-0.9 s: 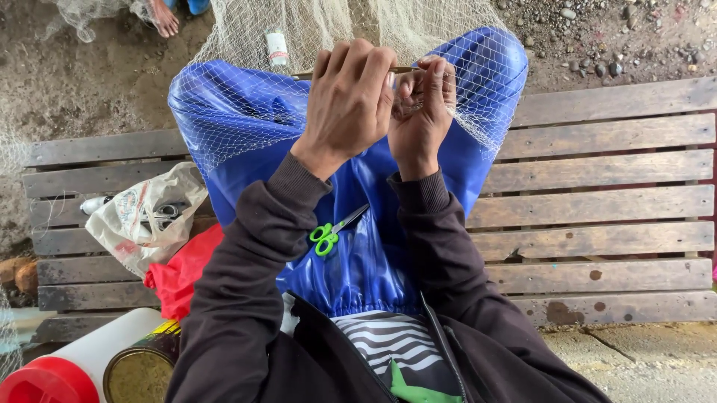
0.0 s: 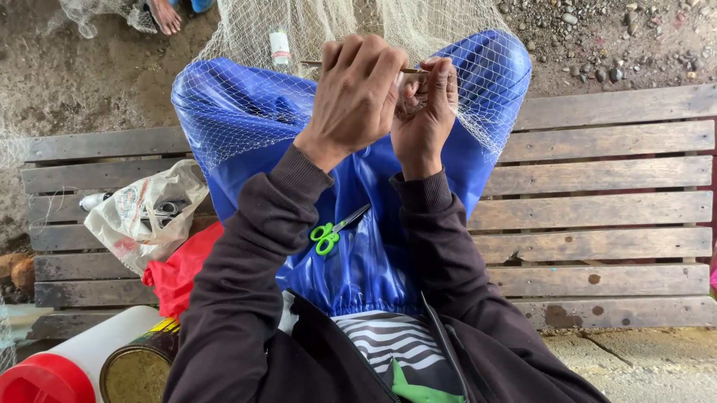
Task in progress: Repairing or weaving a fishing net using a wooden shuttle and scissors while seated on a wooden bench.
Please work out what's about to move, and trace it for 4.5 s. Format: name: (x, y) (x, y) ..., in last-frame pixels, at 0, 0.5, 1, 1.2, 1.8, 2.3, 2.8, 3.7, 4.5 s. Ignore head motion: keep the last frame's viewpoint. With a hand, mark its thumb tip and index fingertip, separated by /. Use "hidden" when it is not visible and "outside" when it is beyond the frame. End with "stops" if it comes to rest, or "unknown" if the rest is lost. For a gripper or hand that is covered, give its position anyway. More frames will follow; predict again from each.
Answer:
thin wooden netting shuttle: (364, 67) (397, 63) (426, 207) (336, 176) (359, 213) (370, 235) (368, 268) (329, 179) (330, 174)
white mesh fishing net: (336, 56) (332, 71) (352, 73) (352, 74) (353, 73) (353, 74) (353, 73) (347, 73) (353, 74)
left hand: (399, 72)/(400, 69) (444, 78)/(439, 69) (460, 225)/(470, 222) (380, 172)/(366, 129) (383, 206)/(398, 181) (399, 227)/(413, 208) (390, 252)/(411, 259) (358, 172)/(357, 146) (334, 226)/(343, 215)
right hand: (447, 67)/(426, 69) (438, 60)/(411, 54) (439, 62)/(425, 62) (435, 65)/(423, 64) (426, 69)/(415, 60) (417, 72)/(416, 68) (418, 79)/(416, 78) (427, 66)/(422, 35) (416, 60)/(413, 49)

